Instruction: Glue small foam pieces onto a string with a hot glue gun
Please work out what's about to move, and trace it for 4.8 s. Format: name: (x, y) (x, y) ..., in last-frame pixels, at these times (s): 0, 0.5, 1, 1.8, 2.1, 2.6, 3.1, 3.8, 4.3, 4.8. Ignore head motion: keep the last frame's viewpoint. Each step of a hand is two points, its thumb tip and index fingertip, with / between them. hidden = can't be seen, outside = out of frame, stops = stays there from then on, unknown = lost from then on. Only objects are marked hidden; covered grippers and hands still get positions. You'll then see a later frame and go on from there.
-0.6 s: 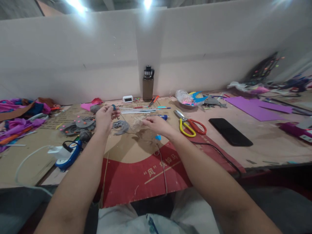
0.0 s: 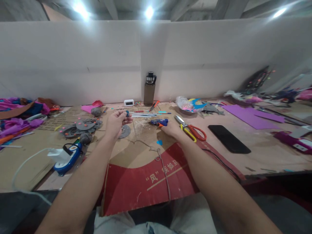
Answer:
blue hot glue gun: (160, 122) (157, 107) (151, 114) stops
left hand: (128, 112)/(127, 113) (132, 115)/(131, 116) stops
right hand: (162, 128)/(163, 128) (155, 119)/(156, 112) (150, 123)/(149, 122) stops

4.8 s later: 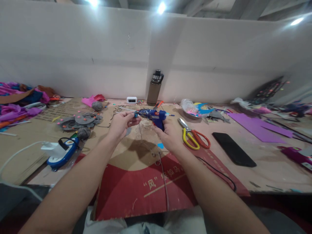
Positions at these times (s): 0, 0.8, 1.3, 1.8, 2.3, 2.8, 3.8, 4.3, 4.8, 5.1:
blue hot glue gun: (156, 116) (156, 116) (156, 116) (157, 115) (157, 116) (157, 116) (156, 117) (161, 117) (169, 131) (169, 131)
right hand: (153, 125)/(153, 121) (153, 125)/(153, 122) (153, 125)/(153, 123) (154, 125)/(154, 120) (155, 125)/(154, 118) (154, 125)/(153, 118) (154, 126)/(153, 119) (158, 124)/(160, 124) (143, 120)/(150, 115) (143, 118)/(143, 116)

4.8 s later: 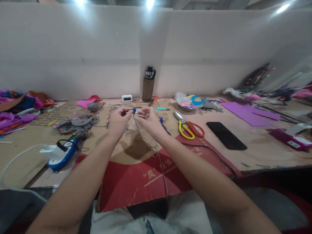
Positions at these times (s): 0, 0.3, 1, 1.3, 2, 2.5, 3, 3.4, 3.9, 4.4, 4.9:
small blue foam piece on a grey string: (134, 111) (134, 111) (138, 116) (138, 117) (138, 120) (138, 118) (140, 119) (140, 119) (139, 118) (138, 115) (138, 114)
left hand: (132, 110)/(133, 110) (132, 111)/(134, 111) (138, 115)/(138, 116) (138, 116)/(139, 115) (141, 117)/(140, 120) (138, 118)/(138, 118) (141, 118)/(141, 119) (141, 118)/(141, 119) (140, 117)/(139, 118) (137, 113)/(137, 115) (138, 113)/(138, 115)
right hand: (138, 116)/(144, 111) (137, 114)/(138, 113) (140, 112)/(141, 113) (140, 112)/(140, 114) (139, 115)/(140, 117) (141, 116)/(139, 115) (141, 115)/(141, 117) (141, 115)/(141, 117) (142, 116)/(141, 116) (140, 114)/(142, 118) (140, 113)/(142, 113)

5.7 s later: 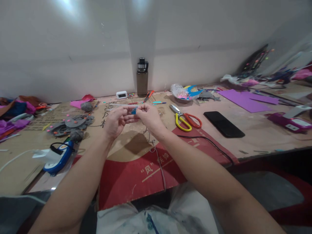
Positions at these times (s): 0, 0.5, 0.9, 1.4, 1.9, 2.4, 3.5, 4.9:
blue hot glue gun: (158, 119) (158, 119) (158, 119) (158, 119) (158, 119) (158, 119) (158, 119) (151, 118)
small blue foam piece on a grey string: (134, 111) (137, 111) (134, 116) (133, 117) (131, 118) (130, 114) (131, 112) (114, 104)
left hand: (129, 110)/(135, 108) (123, 109)/(125, 106) (133, 112)/(135, 114) (133, 113)/(135, 116) (134, 114)/(134, 116) (129, 111)/(128, 112) (130, 109)/(131, 111) (113, 104)/(112, 104)
right hand: (137, 111)/(137, 111) (138, 110)/(144, 112) (136, 114)/(138, 116) (135, 116)/(137, 117) (134, 116)/(135, 115) (136, 114)/(136, 110) (134, 116)/(133, 114) (153, 119)/(157, 122)

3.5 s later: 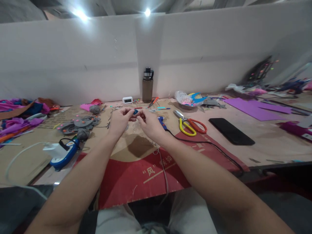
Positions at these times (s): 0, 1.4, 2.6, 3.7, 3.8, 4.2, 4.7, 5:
blue hot glue gun: (161, 122) (154, 120) (144, 109) stops
small blue foam piece on a grey string: (136, 112) (121, 105) (128, 111) stops
left hand: (136, 110)/(136, 111) (120, 105)/(119, 105) (128, 110)/(126, 112) stops
right hand: (139, 117)/(138, 114) (157, 121)/(161, 125) (145, 118)/(143, 112) stops

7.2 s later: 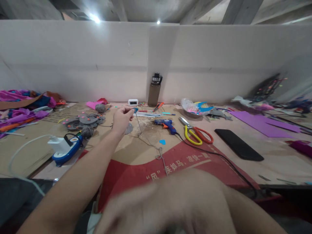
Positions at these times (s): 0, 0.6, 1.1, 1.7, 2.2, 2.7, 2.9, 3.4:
small blue foam piece on a grey string: (136, 110) (140, 110) (144, 111) (144, 113) (145, 113) (144, 113) (145, 114) (149, 114)
left hand: (135, 110)/(135, 110) (138, 110)/(139, 109) (143, 111)/(144, 110) (143, 111)/(143, 113) (144, 111)/(145, 112) (144, 112)/(144, 113) (145, 112)/(145, 114) (145, 110)/(148, 113)

